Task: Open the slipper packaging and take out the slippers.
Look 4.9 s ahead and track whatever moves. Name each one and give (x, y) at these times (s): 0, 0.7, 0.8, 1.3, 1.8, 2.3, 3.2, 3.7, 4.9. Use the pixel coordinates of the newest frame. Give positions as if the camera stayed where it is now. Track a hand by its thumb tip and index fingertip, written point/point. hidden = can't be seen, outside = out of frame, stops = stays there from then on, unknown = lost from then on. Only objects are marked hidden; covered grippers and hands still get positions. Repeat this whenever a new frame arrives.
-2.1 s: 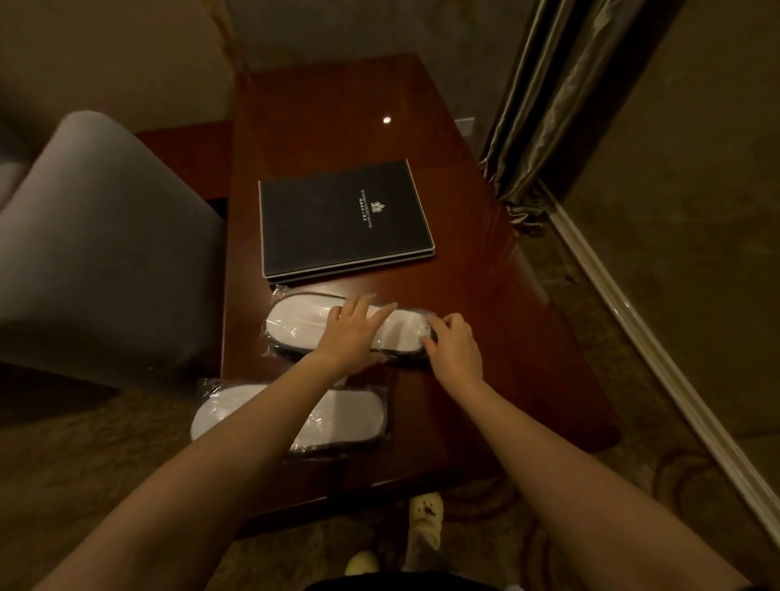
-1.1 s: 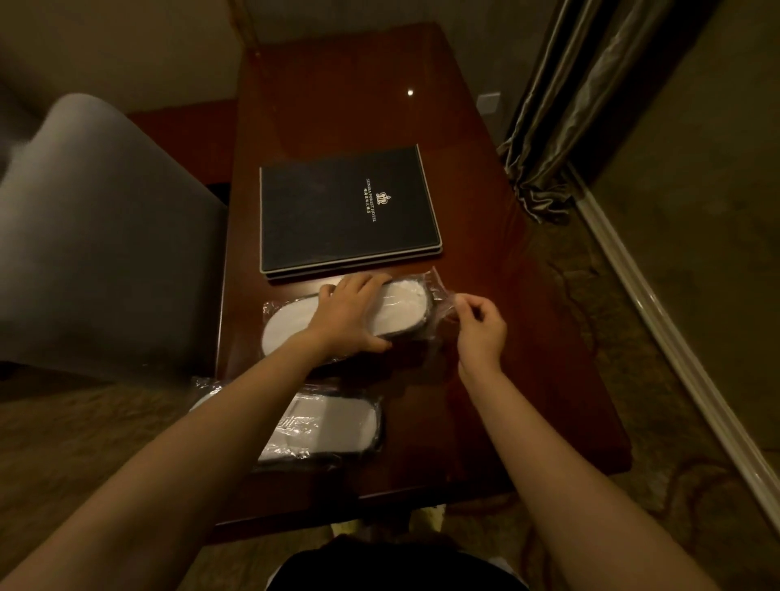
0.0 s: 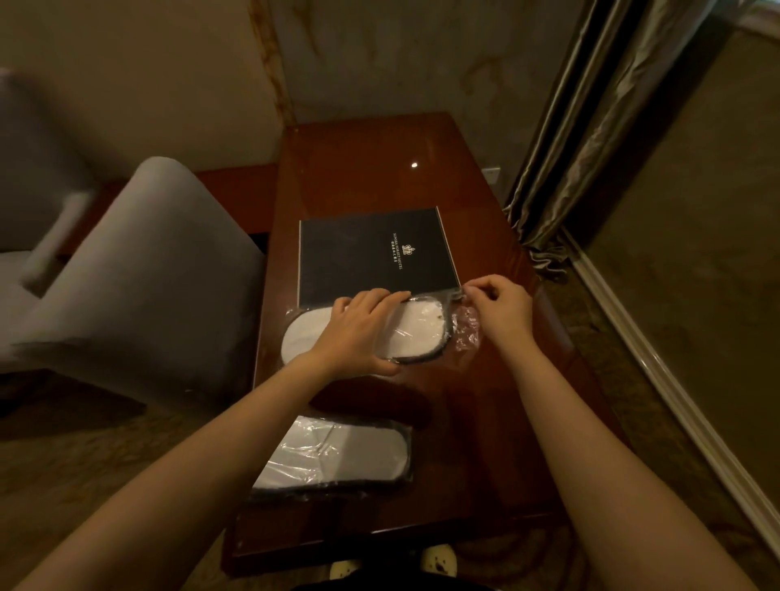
white slipper with gray trim: (364, 333) (379, 305) (385, 298) (397, 312) (425, 307) (443, 321) (466, 277) (440, 300) (426, 309)
clear plastic wrapper: (375, 331) (373, 308) (372, 303) (371, 314) (360, 314) (363, 321) (363, 322) (356, 309) (320, 318)
left hand: (404, 366)/(404, 289) (390, 350)/(380, 270) (389, 346)/(381, 266) (398, 337)/(395, 277) (363, 291)/(365, 284) (379, 289)/(385, 281) (398, 285)/(393, 277) (379, 307)/(390, 286) (379, 473)/(383, 402)
right hand: (470, 288)/(465, 285) (437, 275)/(437, 265) (447, 267)/(448, 259) (423, 278)/(425, 267) (452, 270)/(453, 264) (438, 298)/(435, 287) (482, 269)/(479, 269) (457, 301)/(457, 301) (390, 438)/(398, 417)

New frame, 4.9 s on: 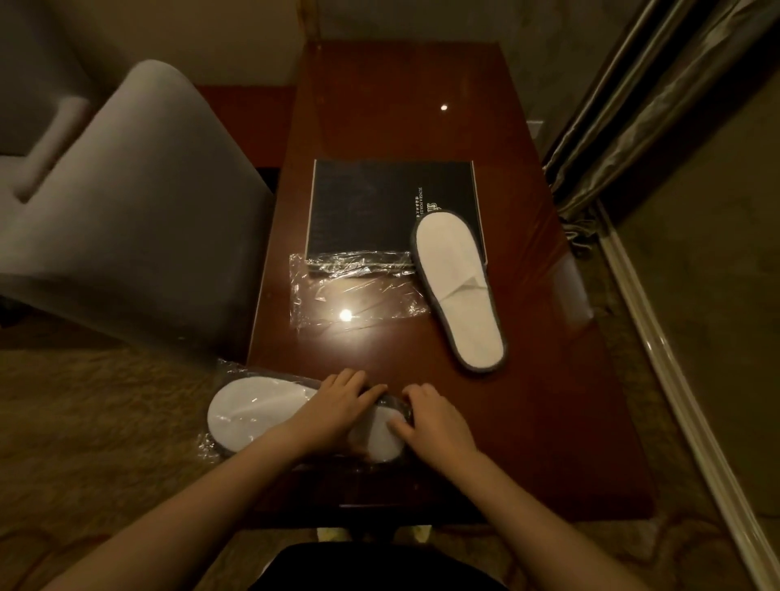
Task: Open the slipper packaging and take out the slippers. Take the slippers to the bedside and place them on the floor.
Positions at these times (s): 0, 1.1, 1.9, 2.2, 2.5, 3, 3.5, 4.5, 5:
white slipper with gray trim: (459, 290) (459, 290) (459, 290) (459, 290) (459, 290) (459, 290) (459, 290) (459, 290) (476, 290)
stacked white slippers with gray trim: (305, 418) (337, 379) (350, 369) (382, 330) (391, 318) (434, 323) (486, 312) (519, 283) (546, 297)
clear plastic wrapper: (302, 418) (335, 384) (343, 378) (345, 364) (340, 359) (327, 352) (306, 360) (327, 334) (335, 346)
left hand: (376, 448)/(387, 375) (391, 357)/(387, 298) (403, 348)/(399, 297) (393, 330)/(392, 281) (396, 325)/(393, 287) (385, 343)/(381, 290) (383, 331)/(387, 271) (378, 317)/(388, 300) (447, 293)/(430, 288)
right hand: (391, 415)/(402, 393) (433, 332)/(430, 326) (408, 299)/(417, 287) (448, 243)/(440, 255) (446, 240)/(448, 238) (454, 279)/(451, 272) (473, 288)/(474, 270) (532, 266)/(536, 272) (560, 289)/(561, 293)

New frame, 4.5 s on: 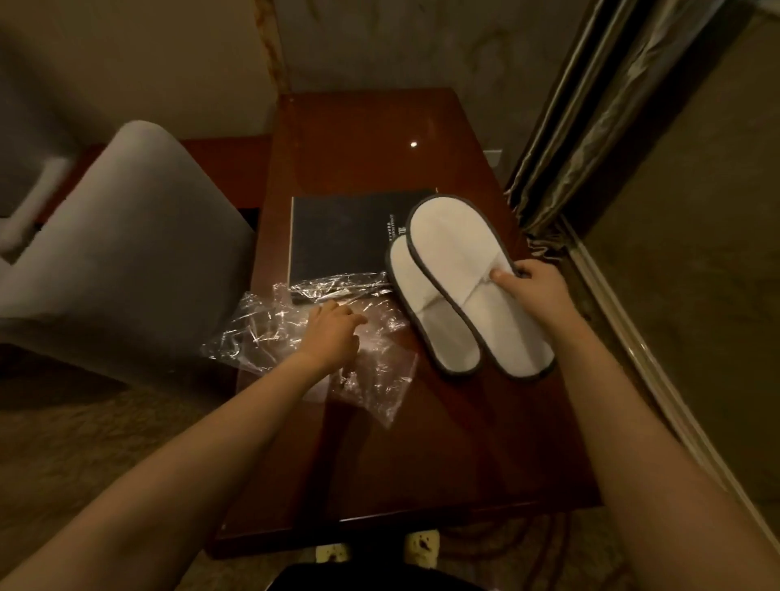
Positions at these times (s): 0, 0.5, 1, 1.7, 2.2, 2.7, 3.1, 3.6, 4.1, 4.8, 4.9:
white slipper with gray trim: (430, 306) (438, 300) (447, 295) (278, 291) (33, 381) outside outside outside outside outside outside
stacked white slippers with gray trim: (480, 286) (512, 300) (507, 297) (359, 248) (225, 233) outside outside outside outside outside outside
left hand: (359, 333)/(367, 316) (422, 305)/(406, 303) (427, 295)/(414, 292) (261, 289)/(254, 278) (42, 359)/(50, 338) outside outside outside outside outside outside
right hand: (490, 270)/(496, 277) (523, 292)/(525, 297) (516, 292)/(519, 293) (371, 238)/(374, 233) (200, 234)/(218, 223) outside outside outside outside outside outside

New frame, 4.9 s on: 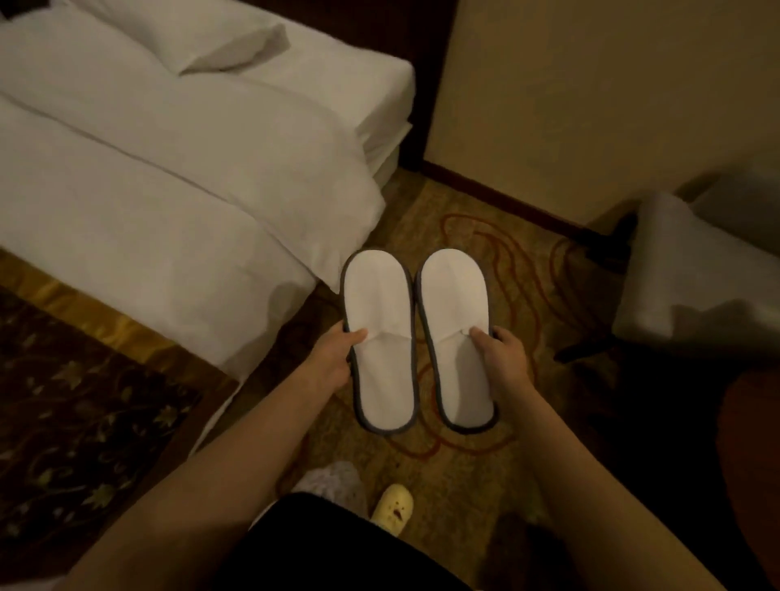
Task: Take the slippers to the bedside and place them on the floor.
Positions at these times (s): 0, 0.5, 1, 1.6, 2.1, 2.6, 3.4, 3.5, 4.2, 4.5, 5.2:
white slipper with gray trim: (381, 340) (350, 275) (348, 317) (324, 385) (319, 377) (323, 368) (207, 374) (169, 410) outside outside hidden
stacked white slippers with gray trim: (457, 339) (397, 234) (378, 254) (354, 345) (351, 352) (352, 339) (352, 339) (352, 339) hidden hidden hidden
left hand: (370, 333)/(368, 319) (340, 274)/(332, 268) (342, 319)/(331, 319) (319, 388)/(310, 389) (313, 380)/(303, 380) (311, 361)/(300, 356) (190, 362)/(173, 351) (144, 400)/(129, 389) outside outside unknown
right hand: (472, 326)/(479, 328) (407, 249)/(408, 251) (378, 266)/(377, 266) (350, 343)/(351, 339) (343, 342)/(343, 331) (322, 344)/(297, 335) (198, 331)/(190, 330) (153, 363)/(145, 363) outside outside unknown

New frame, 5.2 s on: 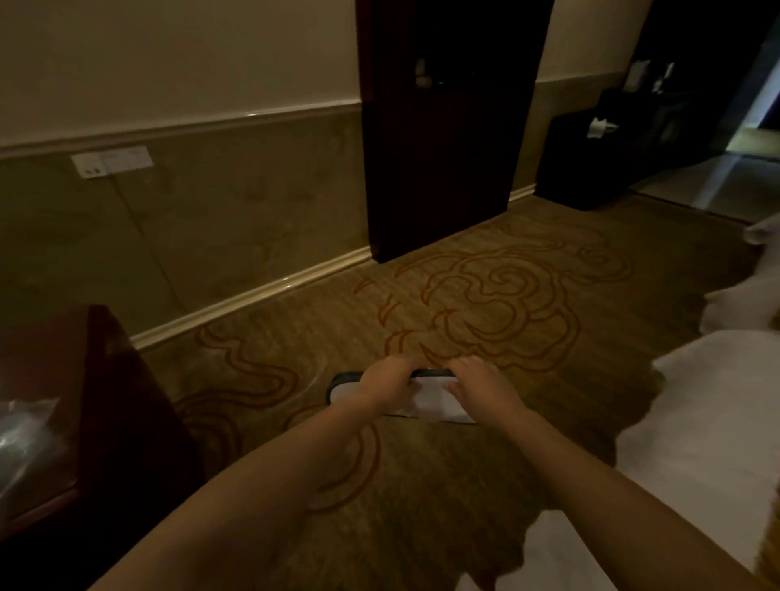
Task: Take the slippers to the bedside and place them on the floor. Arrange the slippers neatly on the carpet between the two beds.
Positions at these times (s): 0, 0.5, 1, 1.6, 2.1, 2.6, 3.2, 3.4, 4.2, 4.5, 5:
white slipper with gray trim: (418, 397) (447, 298) (529, 240) (617, 213) (680, 200) (744, 199) outside outside outside outside outside
left hand: (417, 378)/(420, 370) (449, 291)/(451, 291) (529, 240)/(530, 240) (621, 213)/(618, 216) (696, 200)/(697, 204) (762, 198)/(753, 202) outside outside outside outside outside
right hand: (445, 377)/(447, 371) (467, 293)/(471, 291) (547, 240)/(550, 242) (634, 217)/(637, 220) (703, 206)/(702, 208) (764, 205)/(765, 206) outside outside outside outside outside

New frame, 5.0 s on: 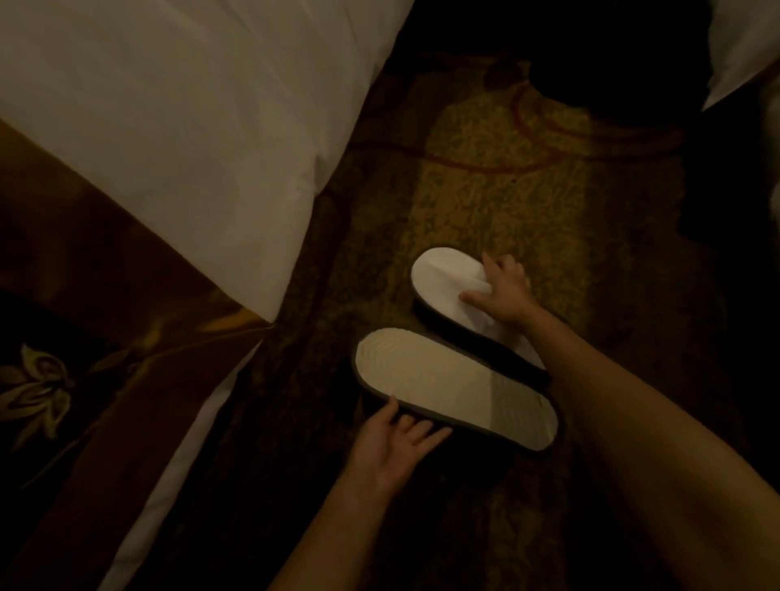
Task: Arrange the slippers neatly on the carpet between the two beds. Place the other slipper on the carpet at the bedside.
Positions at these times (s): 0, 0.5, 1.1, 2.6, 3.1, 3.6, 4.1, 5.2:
white slipper with gray trim: (479, 307) (483, 312) (487, 322) (485, 316) (491, 314) stops
white slipper with gray trim: (455, 388) (473, 445) (449, 403) (466, 406) (466, 406) (468, 405) (468, 408) hidden
left hand: (405, 398)/(421, 392) (421, 439)/(434, 435) (430, 392)/(447, 398) (424, 322)/(410, 290) (436, 325)/(419, 292) (428, 372)/(412, 331) (440, 388)/(421, 354) unknown
right hand: (461, 292)/(485, 251) (459, 308)/(454, 277) (475, 404)/(473, 384) (490, 342)/(520, 291) (508, 344)/(529, 296) (454, 427)/(468, 368) (473, 411)/(492, 365) unknown

